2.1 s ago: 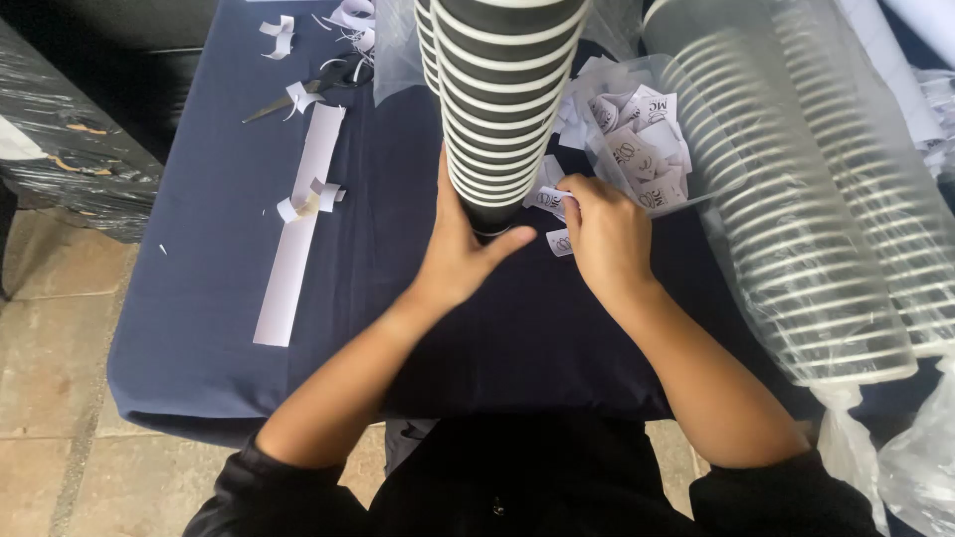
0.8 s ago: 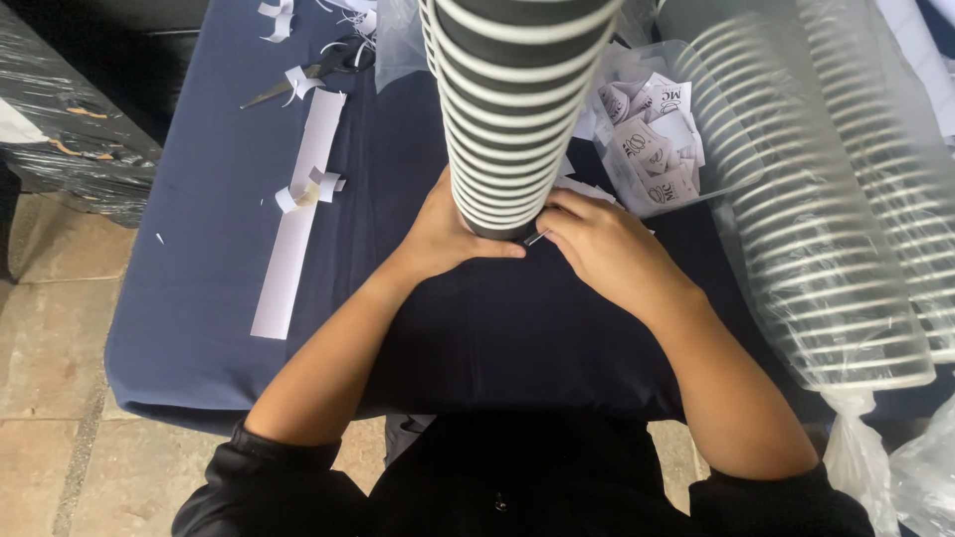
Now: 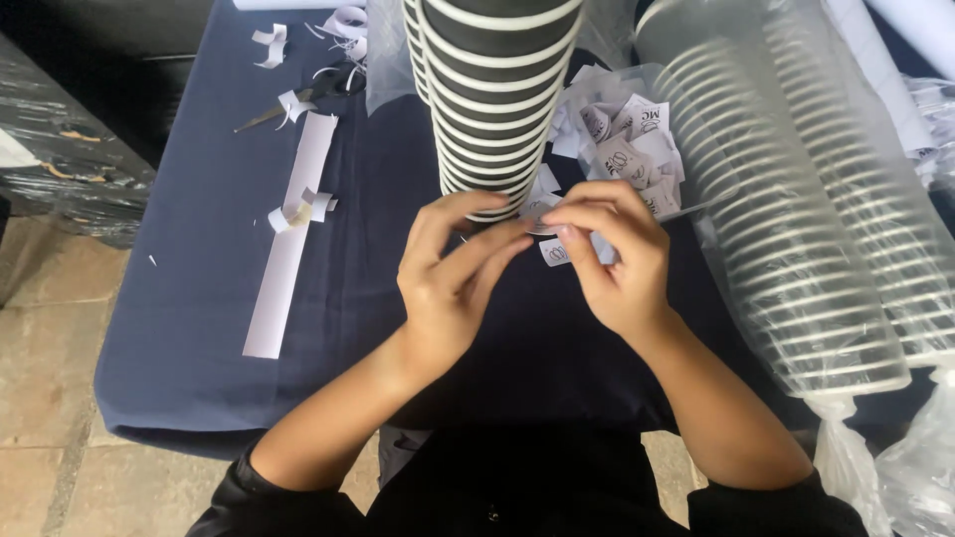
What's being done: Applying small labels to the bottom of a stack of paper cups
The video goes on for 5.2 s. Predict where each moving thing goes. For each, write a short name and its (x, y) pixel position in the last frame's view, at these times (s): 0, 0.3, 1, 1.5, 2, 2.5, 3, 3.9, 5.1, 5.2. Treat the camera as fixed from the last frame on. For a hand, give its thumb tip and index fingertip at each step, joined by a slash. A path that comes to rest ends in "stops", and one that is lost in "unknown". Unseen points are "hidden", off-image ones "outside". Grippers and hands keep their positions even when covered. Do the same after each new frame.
stack of black paper cups: (494, 97) (494, 97) (494, 97) (494, 97) (494, 97) (494, 97) (494, 97) (494, 97) (472, 106) (478, 108)
white MC logo label: (540, 224) (568, 201) (540, 207) (537, 209) (536, 209) (548, 213) (543, 215) (535, 217) (520, 251) (513, 250)
left hand: (531, 239)/(527, 219) (551, 225)/(549, 218) (537, 252)/(551, 235) (536, 249)/(548, 241) (536, 254)/(548, 242) (543, 256)/(564, 250) (550, 252)/(557, 253) (522, 221)/(519, 213) (482, 202)/(471, 143) (473, 194)/(472, 139)
right hand: (569, 216)/(546, 215) (589, 205)/(593, 188) (565, 238)/(560, 230) (565, 244)/(564, 239) (562, 248)/(562, 241) (562, 254)/(562, 241) (558, 261)/(552, 264) (558, 219)/(559, 192) (537, 243)/(546, 247) (531, 243)/(541, 247)

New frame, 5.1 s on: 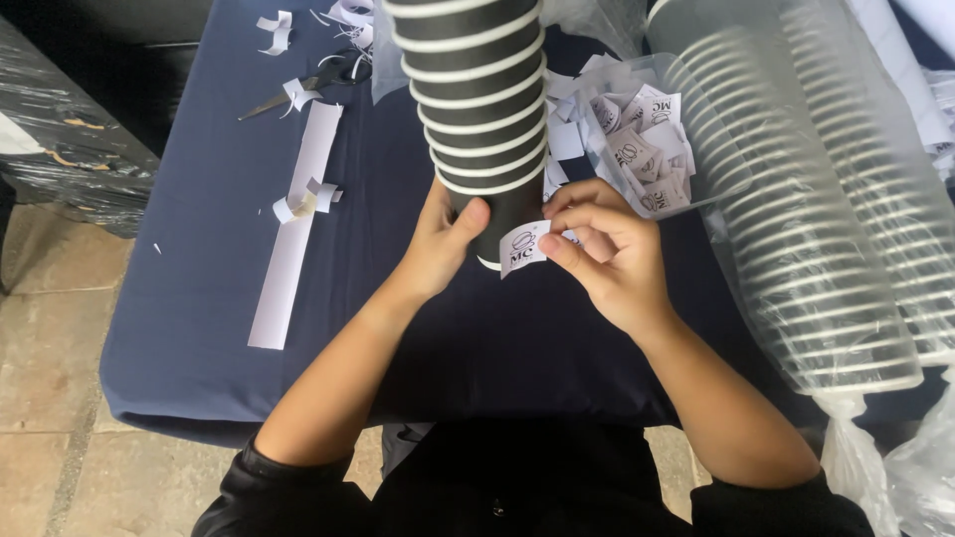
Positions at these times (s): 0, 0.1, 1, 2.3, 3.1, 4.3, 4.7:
stack of black paper cups: (477, 97) (484, 99) (496, 100) (469, 102) (760, 128) (521, 130) (499, 113)
white MC logo label: (524, 246) (517, 245) (517, 233) (522, 233) (551, 322) hidden hidden
black paper cup with white rim: (500, 218) (505, 215) (507, 229) (513, 234) (545, 299) hidden hidden
black paper cup with white rim: hidden hidden hidden hidden (600, 247) (505, 274) (494, 250)
left hand: (486, 196)/(476, 135) (477, 187)/(476, 131) (483, 194)/(476, 127) (501, 214)/(501, 162) (556, 342)/(568, 264) unknown
right hand: (541, 238)/(551, 242) (536, 238)/(545, 242) (533, 226)/(543, 230) (531, 240)/(570, 229) (557, 233)/(596, 148) (499, 273)/(530, 157) (569, 208)/(557, 187)

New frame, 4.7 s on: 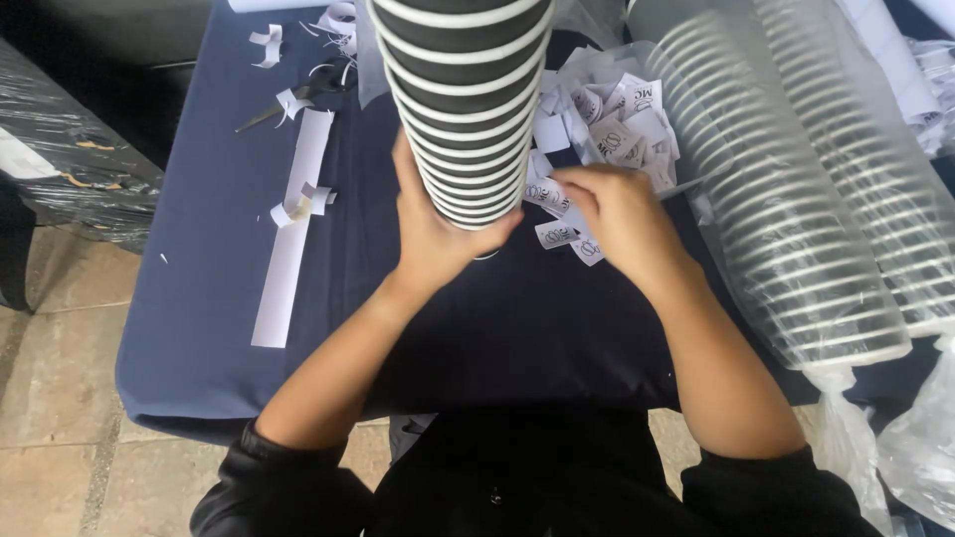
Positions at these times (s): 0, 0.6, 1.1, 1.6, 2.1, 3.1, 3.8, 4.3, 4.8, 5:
stack of black paper cups: (469, 104) (464, 97) (459, 82) stops
white MC logo label: (546, 197) (528, 199) (532, 223) (520, 228) (506, 184) (499, 195) (501, 198) (505, 201) (508, 200) (496, 197)
black paper cup with white rim: (477, 237) (466, 208) (459, 199) stops
white label backing paper: hidden hidden hidden hidden hidden hidden hidden hidden (549, 191) (577, 131)
left hand: (515, 215)/(412, 109) (506, 199)/(438, 129) (519, 238)/(531, 238) (505, 221)/(509, 205) (494, 210)/(492, 208) (497, 226)/(505, 222) (499, 227)/(509, 225) (516, 236)/(513, 226) (493, 210)/(488, 209) (481, 207)/(478, 218)
right hand: (553, 196)/(540, 176) (550, 203)/(540, 196) (544, 207)/(530, 195) (532, 218)/(525, 208) (567, 177)/(560, 168) (518, 224)/(519, 218) (522, 230)/(522, 224) (526, 231)/(530, 222) (577, 196)/(574, 187) (598, 163)/(596, 149)

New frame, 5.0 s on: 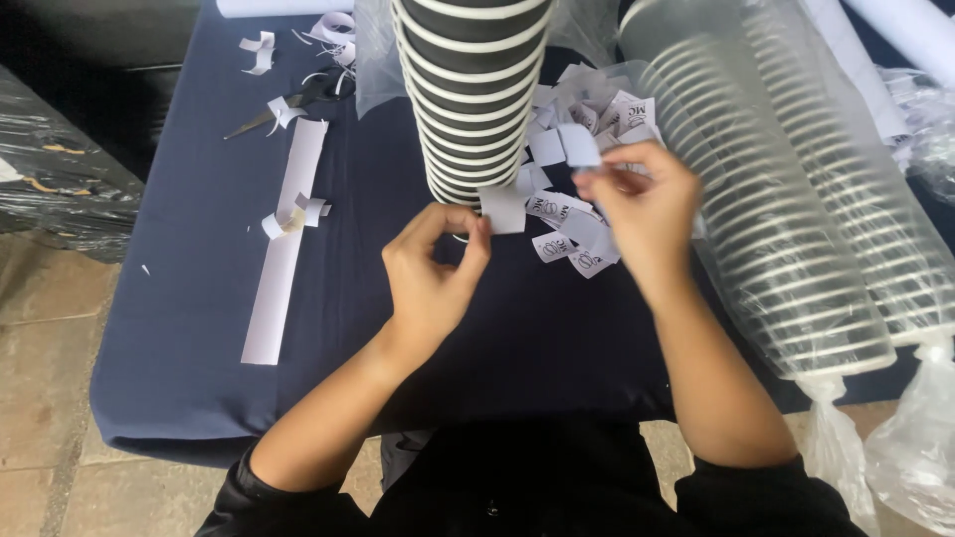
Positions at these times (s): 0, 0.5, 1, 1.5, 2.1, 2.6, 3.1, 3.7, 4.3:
stack of black paper cups: (472, 97) (472, 97) (473, 107) (432, 95) (426, 100) (427, 100) (427, 105) (478, 115) (470, 113)
white MC logo label: (503, 209) (497, 216) (561, 174) (535, 218) (510, 216) (511, 216) (511, 216) (536, 254) (522, 248)
black paper cup with white rim: (466, 215) (466, 215) (468, 224) (489, 212) (484, 213) (485, 213) (487, 216) (516, 249) (506, 239)
left hand: (488, 219)/(484, 230) (471, 216)/(480, 236) (505, 215)/(425, 152) (486, 213)/(454, 146) (471, 212)/(462, 154) (469, 211)/(461, 153) (475, 217)/(458, 149) (503, 244)/(479, 168) (466, 237)/(470, 159)
right hand: (599, 177)/(598, 163) (501, 248)/(511, 211) (571, 186)/(564, 177) (549, 222)/(543, 226) (530, 220)/(529, 225) (531, 218)/(530, 222) (526, 218)/(532, 222) (558, 206)/(552, 150) (480, 269)/(536, 146)

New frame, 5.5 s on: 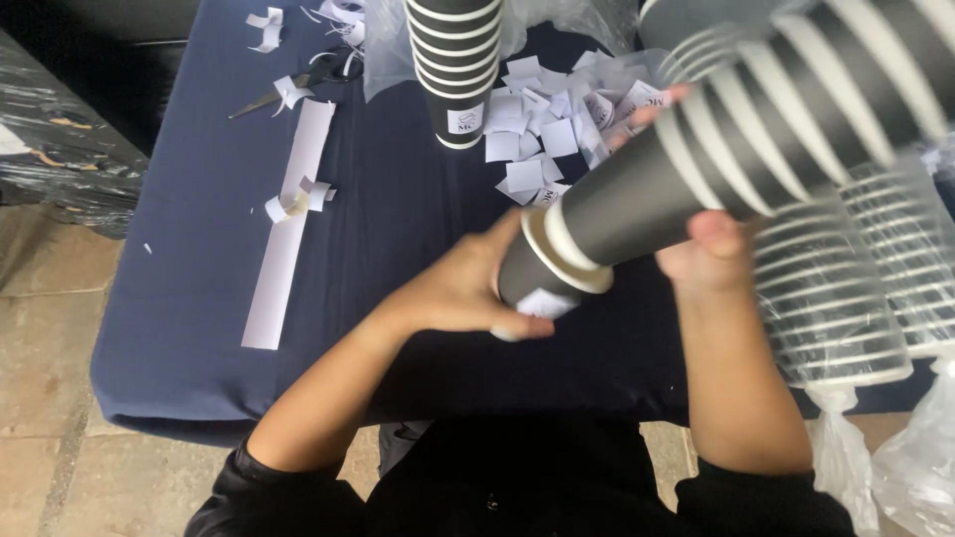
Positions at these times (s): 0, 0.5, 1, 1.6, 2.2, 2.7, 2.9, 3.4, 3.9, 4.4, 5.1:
stack of black paper cups: (754, 134) (528, 138) (472, 144) (482, 117) (483, 105) (497, 78) stops
black paper cup with white rim: (545, 279) (326, 14) hidden hidden hidden hidden hidden hidden hidden hidden hidden
white MC logo label: hidden hidden hidden hidden (550, 190) (560, 197) (552, 197) (526, 198) (518, 201) stops
left hand: (552, 321)/(548, 210) (263, 17)/outside unknown
right hand: (678, 211)/(682, 92) (478, 287)/(488, 189) (468, 289)/(488, 172) (543, 209)/(532, 199) (575, 186)/(547, 191) (564, 191)/(569, 173) (553, 212)/(554, 202) (528, 227)/(527, 220) (530, 232)/(530, 223) (529, 235)/(530, 226) (533, 240)/(533, 230)

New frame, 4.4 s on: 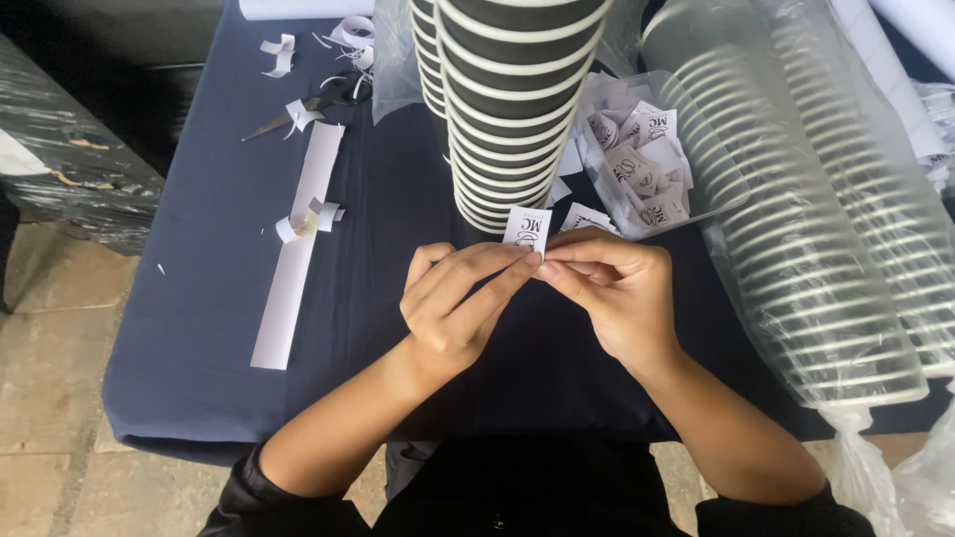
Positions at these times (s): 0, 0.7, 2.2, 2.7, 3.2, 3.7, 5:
left hand: (530, 268)/(540, 263) (535, 269)/(545, 268) (531, 274)/(539, 273) (531, 275)/(526, 264) (526, 271)/(528, 258) (527, 275)/(531, 272) (525, 293)/(542, 293)
right hand: (541, 266)/(541, 256) (545, 270)/(544, 260) (543, 279)/(538, 265) (534, 272)/(536, 266) (539, 267)/(538, 260) (536, 271)/(540, 264) (552, 282)/(545, 285)

